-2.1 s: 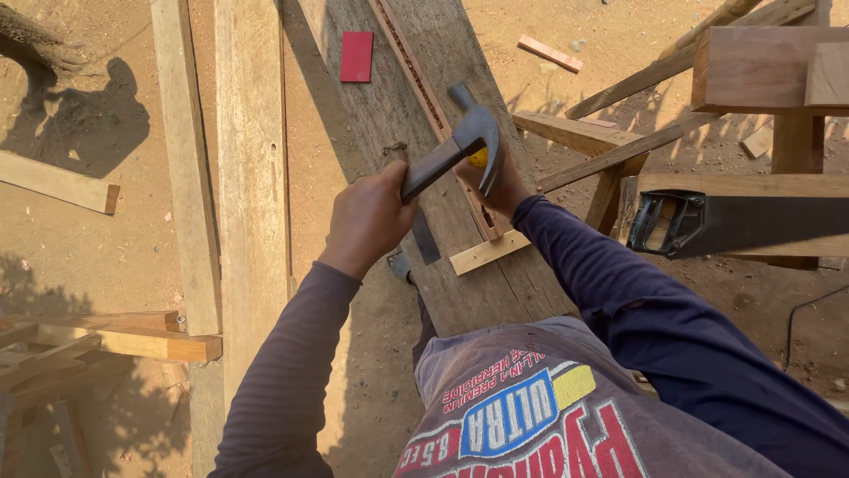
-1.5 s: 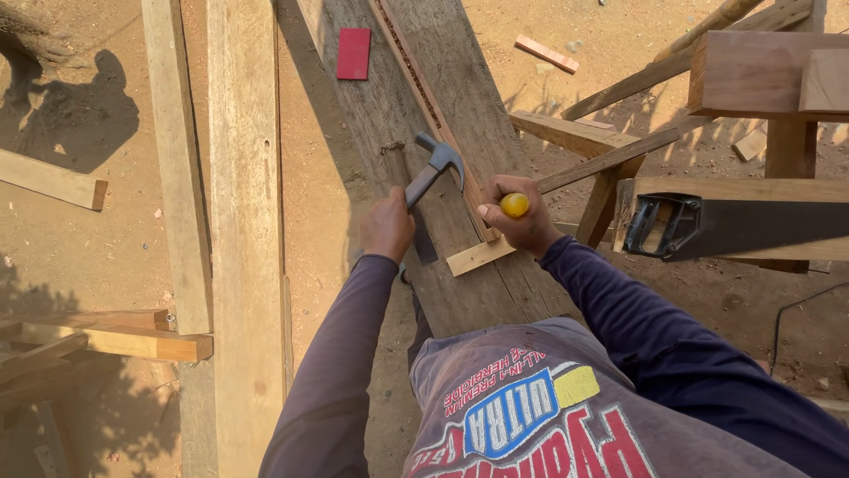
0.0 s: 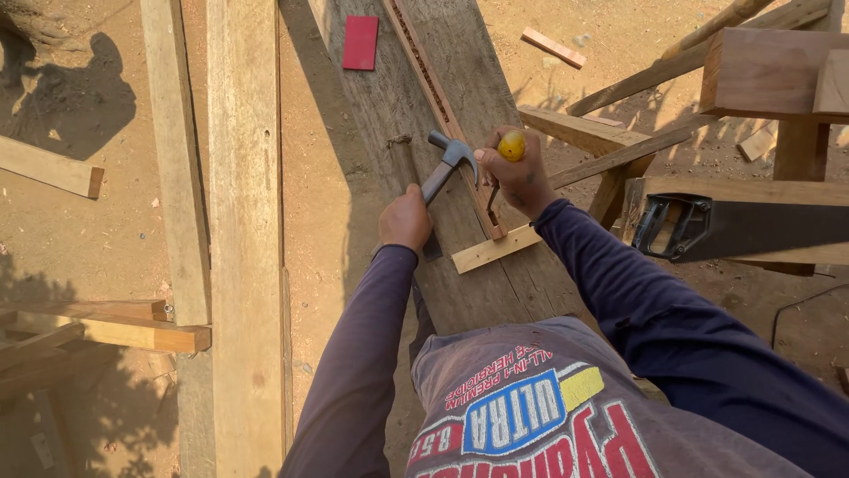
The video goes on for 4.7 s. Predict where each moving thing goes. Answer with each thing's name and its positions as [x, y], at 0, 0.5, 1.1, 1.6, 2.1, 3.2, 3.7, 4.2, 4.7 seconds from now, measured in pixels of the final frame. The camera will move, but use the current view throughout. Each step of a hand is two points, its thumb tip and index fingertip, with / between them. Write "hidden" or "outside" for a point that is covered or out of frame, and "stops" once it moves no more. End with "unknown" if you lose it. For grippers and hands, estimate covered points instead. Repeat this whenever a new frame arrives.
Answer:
steel claw hammer with dark handle: [438, 178] [437, 177] [436, 175] [436, 176] [437, 155] [446, 150] [415, 190] [435, 290] [454, 287]
yellow-handled chisel: [503, 169] [490, 175] [495, 171] [496, 167] hidden [487, 162] [472, 135] [499, 150] [554, 189]
left hand: [419, 206]/[414, 202] [420, 208]/[415, 203] [420, 208]/[414, 202] [419, 209]/[413, 202] [408, 182]/[405, 164] [415, 185]/[410, 172] [417, 227]/[408, 217] [438, 320]/[428, 313] [452, 316]/[439, 307]
right hand: [479, 151]/[493, 164] [462, 164]/[480, 172] [468, 160]/[485, 169] [470, 153]/[484, 166] [465, 151]/[474, 165] [465, 154]/[475, 154] [441, 114]/[452, 124] [458, 124]/[473, 126] [525, 197]/[547, 195]

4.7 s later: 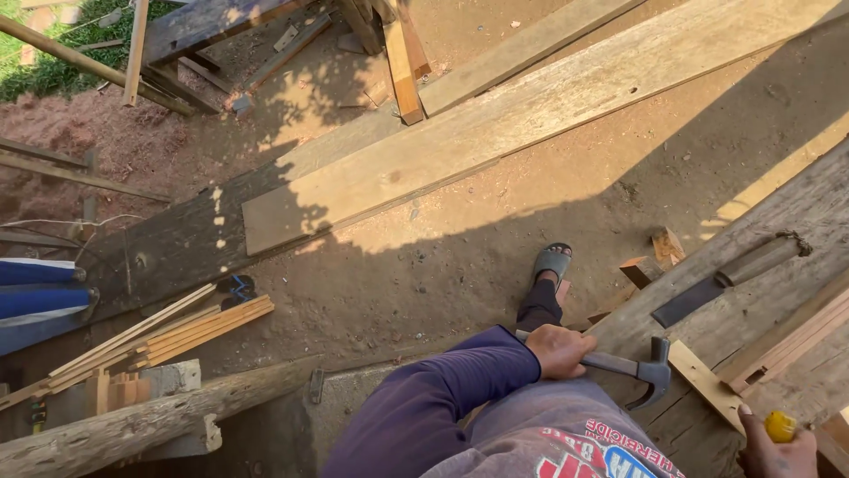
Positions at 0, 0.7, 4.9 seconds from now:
steel claw hammer with dark handle: [612, 364] [611, 350] [479, 329]
yellow-handled chisel: [772, 441] [698, 435] hidden
left hand: [580, 370]/[580, 352] [589, 365]/[580, 344] [485, 346]/[468, 344]
right hand: [742, 407]/[756, 432] [676, 421]/[705, 418] unknown

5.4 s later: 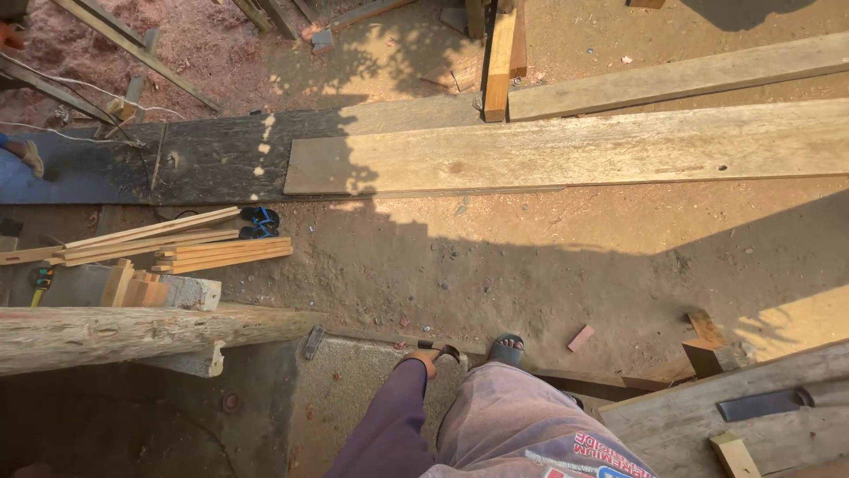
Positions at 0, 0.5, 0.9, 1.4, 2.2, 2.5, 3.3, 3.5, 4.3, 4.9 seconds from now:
steel claw hammer with dark handle: [439, 355] [506, 337] [557, 392] [555, 424] [554, 421] [553, 424] [544, 433] [518, 411] [505, 400] [504, 397]
left hand: [433, 374]/[426, 363] [496, 358]/[490, 346] [540, 407]/[531, 395] [533, 431]/[525, 417] [529, 427]/[525, 411] [529, 427]/[527, 411] [521, 434]/[521, 416] [500, 414]/[498, 400] [492, 404]/[487, 387] [491, 401]/[487, 386]

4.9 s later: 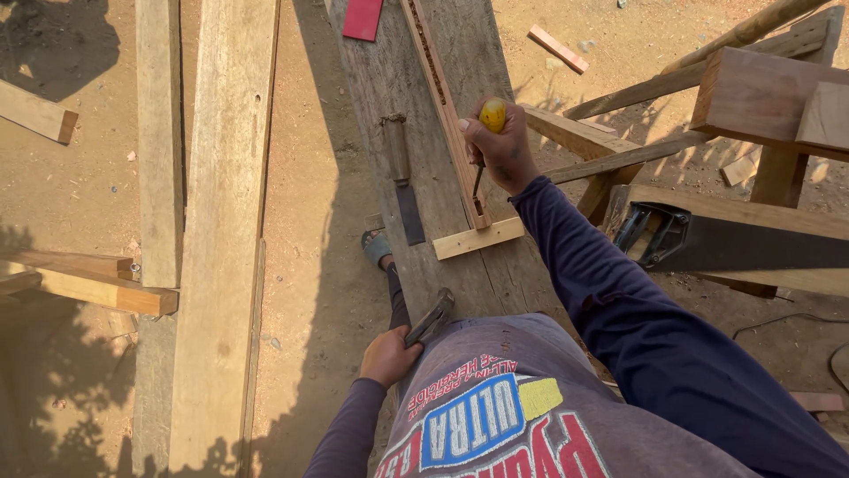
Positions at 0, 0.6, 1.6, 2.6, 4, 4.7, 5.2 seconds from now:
steel claw hammer with dark handle: [419, 332] [419, 333] [418, 333] [417, 332] [432, 128] [438, 114] [429, 84]
left hand: [419, 345]/[408, 346] [419, 347]/[408, 350] [418, 347]/[408, 349] [419, 346]/[408, 348] [418, 149]/[406, 143] [423, 128]/[410, 123] [413, 109]/[401, 108]
right hand: [464, 122]/[476, 132] [460, 130]/[474, 134] [459, 128]/[474, 137] [457, 130]/[472, 138] [450, 132]/[467, 115] [454, 124]/[469, 138] [445, 132]/[460, 144]

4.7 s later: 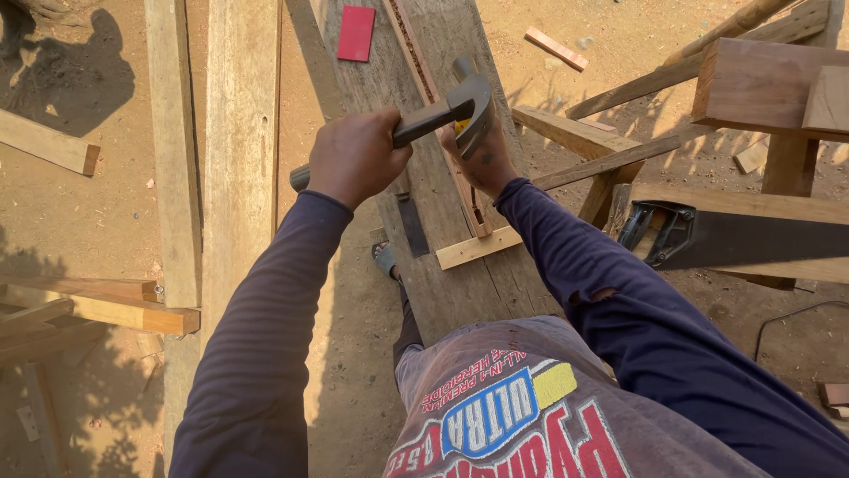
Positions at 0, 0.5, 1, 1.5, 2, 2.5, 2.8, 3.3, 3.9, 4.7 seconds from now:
steel claw hammer with dark handle: [421, 123] [408, 95] [411, 108] [417, 130] [397, 129] [435, 180] stops
yellow-handled chisel: [466, 147] [462, 154] [468, 150] [467, 148] [479, 176] [507, 214] [507, 190] [487, 168] stops
left hand: [406, 137]/[394, 135] [395, 121]/[383, 120] [403, 134]/[391, 132] [403, 141]/[391, 137] [395, 158]/[385, 154] [434, 205]/[427, 206] [435, 206]/[428, 210] [437, 205]/[429, 205] stops
right hand: [440, 131]/[456, 143] [432, 139]/[448, 149] [437, 138]/[451, 147] [436, 134]/[449, 144] [453, 166]/[469, 176] [484, 212]/[498, 215] [485, 174]/[498, 187] [463, 152]/[477, 162] stops

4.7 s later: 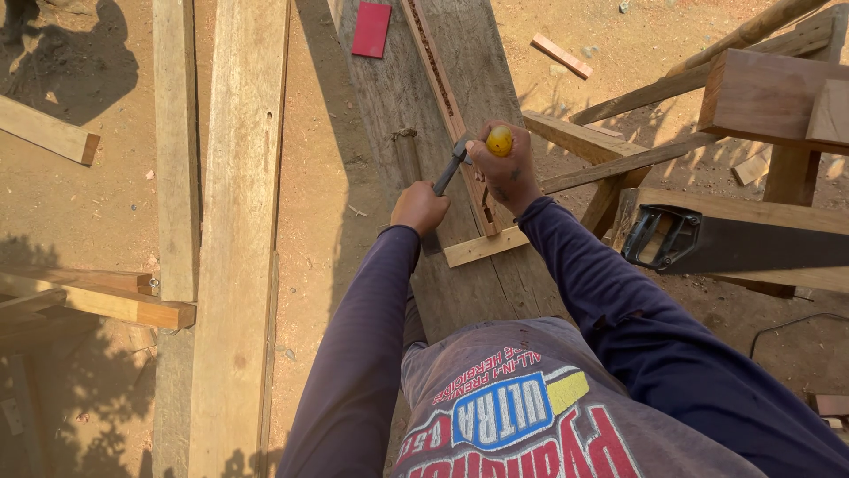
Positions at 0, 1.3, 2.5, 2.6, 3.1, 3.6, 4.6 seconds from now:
steel claw hammer with dark handle: [446, 174] [446, 173] [446, 174] [446, 174] [446, 174] [430, 165] [431, 142]
left hand: [444, 199]/[436, 198] [445, 201]/[437, 201] [444, 200]/[436, 203] [445, 200]/[436, 203] [445, 201]/[437, 204] [434, 194]/[425, 201] [413, 162]/[400, 156]

